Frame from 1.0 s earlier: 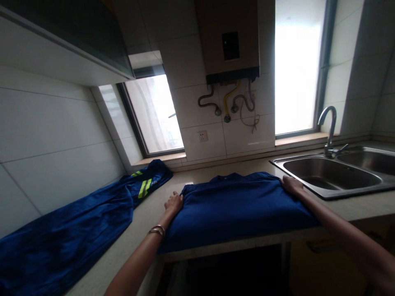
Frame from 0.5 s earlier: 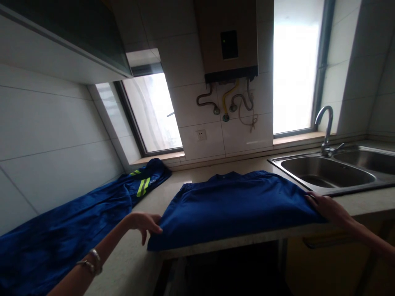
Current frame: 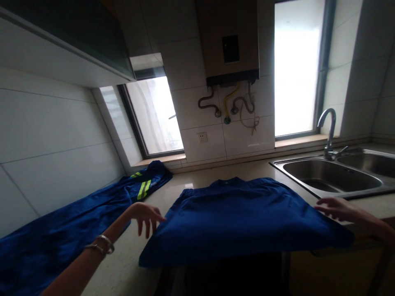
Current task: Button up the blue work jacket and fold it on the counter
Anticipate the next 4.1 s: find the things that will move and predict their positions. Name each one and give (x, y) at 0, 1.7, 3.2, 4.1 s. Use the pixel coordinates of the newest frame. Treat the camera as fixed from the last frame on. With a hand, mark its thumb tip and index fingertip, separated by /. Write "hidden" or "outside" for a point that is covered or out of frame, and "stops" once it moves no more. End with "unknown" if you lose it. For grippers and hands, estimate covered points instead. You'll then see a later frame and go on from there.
plain blue work shirt: (241, 222) (244, 220) (322, 198) (318, 196)
left hand: (164, 221)/(162, 227) (175, 190)/(178, 193) (158, 200)/(166, 198) (160, 200)/(165, 197)
right hand: (316, 206)/(318, 205) (237, 269)/(214, 234) (268, 177)/(272, 174) (257, 184)/(256, 179)

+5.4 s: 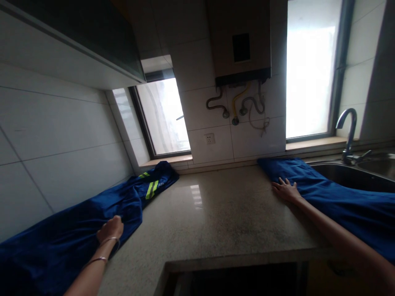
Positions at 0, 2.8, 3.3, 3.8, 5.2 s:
blue work jacket with reflective stripes: (90, 230) (256, 228) (247, 229) (237, 230) (249, 233)
right hand: (274, 188)/(273, 183) (282, 139)/(281, 144) unknown

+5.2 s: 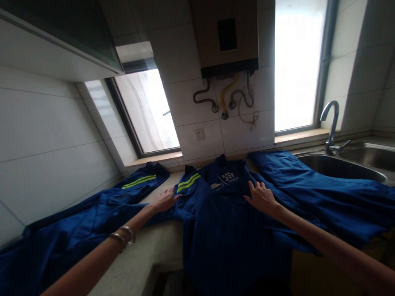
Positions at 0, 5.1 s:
blue work jacket with reflective stripes: (235, 230) (221, 211)
left hand: (180, 195)/(175, 188) (206, 165)/(204, 169)
right hand: (246, 196)/(250, 184) (235, 151)/(234, 149)

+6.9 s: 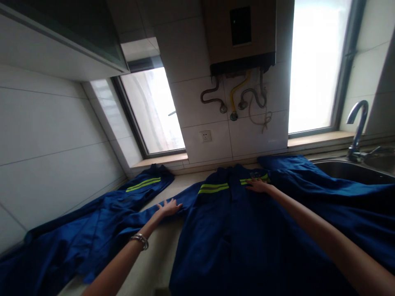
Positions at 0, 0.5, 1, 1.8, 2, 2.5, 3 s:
blue work jacket with reflective stripes: (235, 234) (233, 237) (236, 233) (235, 234) (236, 233) (238, 229) (238, 224)
right hand: (246, 188)/(245, 180) (224, 209)/(227, 198) (227, 181)/(230, 181) (229, 182)/(232, 178) (240, 193)/(242, 184) (246, 195)/(248, 187) (249, 186)/(248, 181)

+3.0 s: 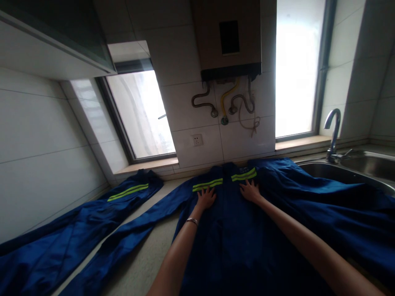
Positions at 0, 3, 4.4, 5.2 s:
blue work jacket with reflective stripes: (230, 230) (240, 253) hidden (231, 238)
left hand: (216, 196)/(214, 189) (231, 210)/(225, 200) unknown
right hand: (240, 190)/(239, 184) (323, 250)/(315, 246) unknown

